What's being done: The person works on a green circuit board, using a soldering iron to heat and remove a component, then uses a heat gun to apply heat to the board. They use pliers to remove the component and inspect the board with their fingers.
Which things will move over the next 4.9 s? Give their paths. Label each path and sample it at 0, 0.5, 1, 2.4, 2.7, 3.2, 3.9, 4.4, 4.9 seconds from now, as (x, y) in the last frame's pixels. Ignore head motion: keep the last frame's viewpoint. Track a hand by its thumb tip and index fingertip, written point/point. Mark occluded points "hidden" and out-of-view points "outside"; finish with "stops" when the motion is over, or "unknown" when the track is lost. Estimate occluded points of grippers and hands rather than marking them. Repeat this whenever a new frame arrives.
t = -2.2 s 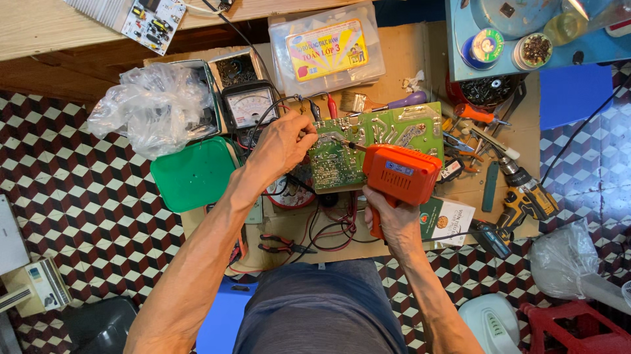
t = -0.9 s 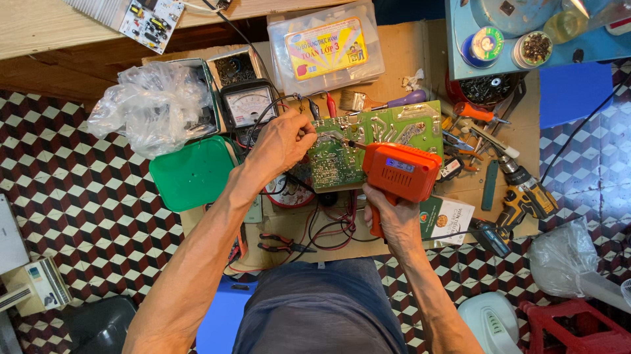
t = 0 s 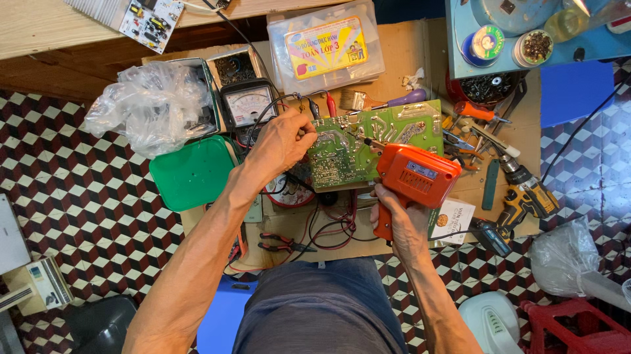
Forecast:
orange soldering gun: (414, 179) (413, 179) (413, 179) (393, 173) stops
right hand: (379, 189)/(378, 182) (378, 189)/(377, 184) (378, 190)/(377, 183) (361, 187)/(363, 186) stops

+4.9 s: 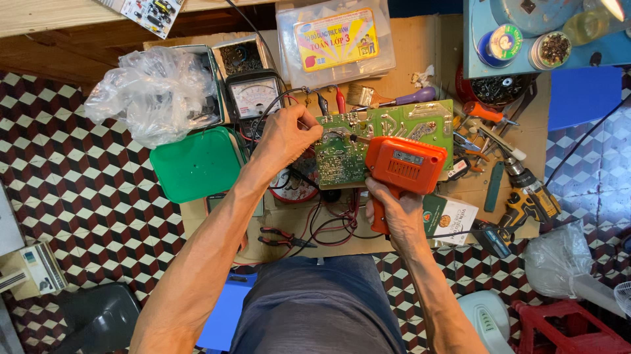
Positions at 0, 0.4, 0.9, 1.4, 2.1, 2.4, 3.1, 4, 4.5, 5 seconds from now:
orange soldering gun: (403, 167) (407, 169) (402, 169) (400, 169) (402, 168) (420, 171) (607, 131) (588, 133) (601, 147) (588, 145)
right hand: (370, 185)/(372, 180) (372, 184)/(377, 179) (369, 184)/(373, 180) (368, 185)/(371, 181) (369, 184)/(372, 178) (387, 184)/(384, 180) (562, 115)/(550, 121) (547, 122)/(541, 124) (560, 134)/(544, 137) (548, 132)/(535, 139)

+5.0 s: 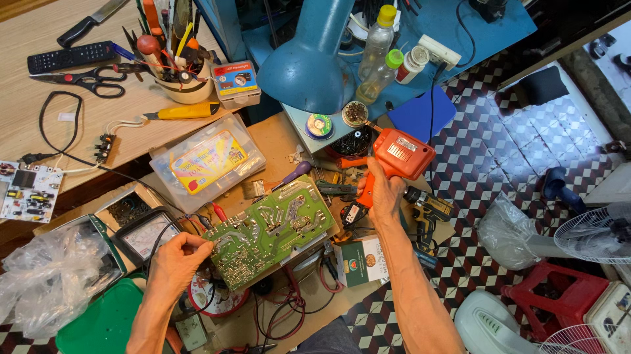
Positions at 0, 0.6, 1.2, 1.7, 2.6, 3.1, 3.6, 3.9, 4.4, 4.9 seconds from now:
orange soldering gun: (399, 156) (403, 157) (403, 158) (403, 159) (404, 159) (405, 160) (404, 159) (407, 158) (389, 170) (301, 234)
left hand: (210, 244)/(204, 248) (211, 243)/(204, 247) (211, 242)/(204, 246) (211, 242)/(204, 245) (213, 243)/(207, 245) (215, 241)/(208, 243) (216, 241)/(209, 244) (214, 243)/(209, 244) (216, 240)/(210, 241) (224, 237)/(218, 238)
right hand: (371, 161)/(371, 167) (373, 161)/(371, 166) (373, 161)/(373, 165) (373, 161)/(373, 166) (375, 162)/(371, 167) (374, 165)/(374, 172) (374, 165)/(374, 169) (376, 165)/(373, 168) (357, 188)/(355, 186) (281, 260)/(283, 255)

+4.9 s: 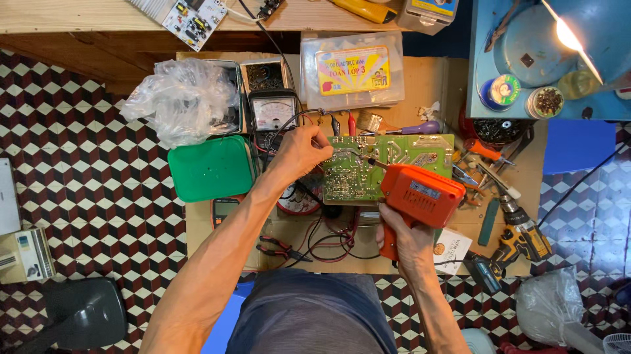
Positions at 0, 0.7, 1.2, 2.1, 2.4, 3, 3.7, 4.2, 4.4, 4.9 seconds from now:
orange soldering gun: (418, 198) (411, 190) (409, 189) (410, 183) stops

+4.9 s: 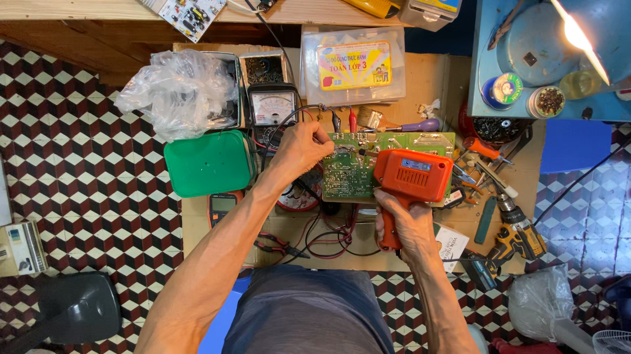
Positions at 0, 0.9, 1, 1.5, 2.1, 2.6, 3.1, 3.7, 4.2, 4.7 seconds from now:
orange soldering gun: (410, 178) (409, 178) (410, 179) (408, 180) (408, 179) (408, 178) (408, 180) (423, 187) (438, 188) (463, 200)
right hand: (379, 194)/(382, 202) (380, 194)/(382, 200) (379, 194)/(381, 201) (377, 194)/(379, 200) (378, 194)/(380, 199) (378, 195)/(380, 195) (378, 195)/(379, 196) (391, 200)/(385, 196) (410, 201)/(396, 198) (431, 208)/(416, 213)

